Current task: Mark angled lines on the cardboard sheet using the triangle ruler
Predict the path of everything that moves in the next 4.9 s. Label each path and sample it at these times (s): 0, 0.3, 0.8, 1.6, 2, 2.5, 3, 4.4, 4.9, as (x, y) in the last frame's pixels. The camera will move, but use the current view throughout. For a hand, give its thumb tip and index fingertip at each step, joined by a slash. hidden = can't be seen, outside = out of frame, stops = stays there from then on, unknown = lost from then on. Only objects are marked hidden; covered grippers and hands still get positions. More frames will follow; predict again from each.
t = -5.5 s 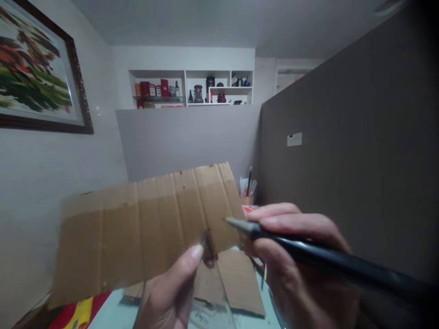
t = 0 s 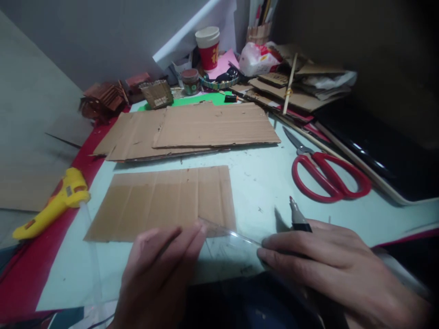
black marker with orange end: (301, 225) (300, 223) (301, 224) (385, 239) (287, 211) (261, 202) (264, 206) (347, 235) (370, 222)
right hand: (296, 281)/(261, 260) (291, 283)/(260, 262) (289, 283)/(259, 262) (348, 246)/(310, 214) (214, 224)/(222, 217) (204, 218)/(211, 212) (206, 221)/(214, 221) (261, 240)/(269, 240) (270, 228)/(279, 223)

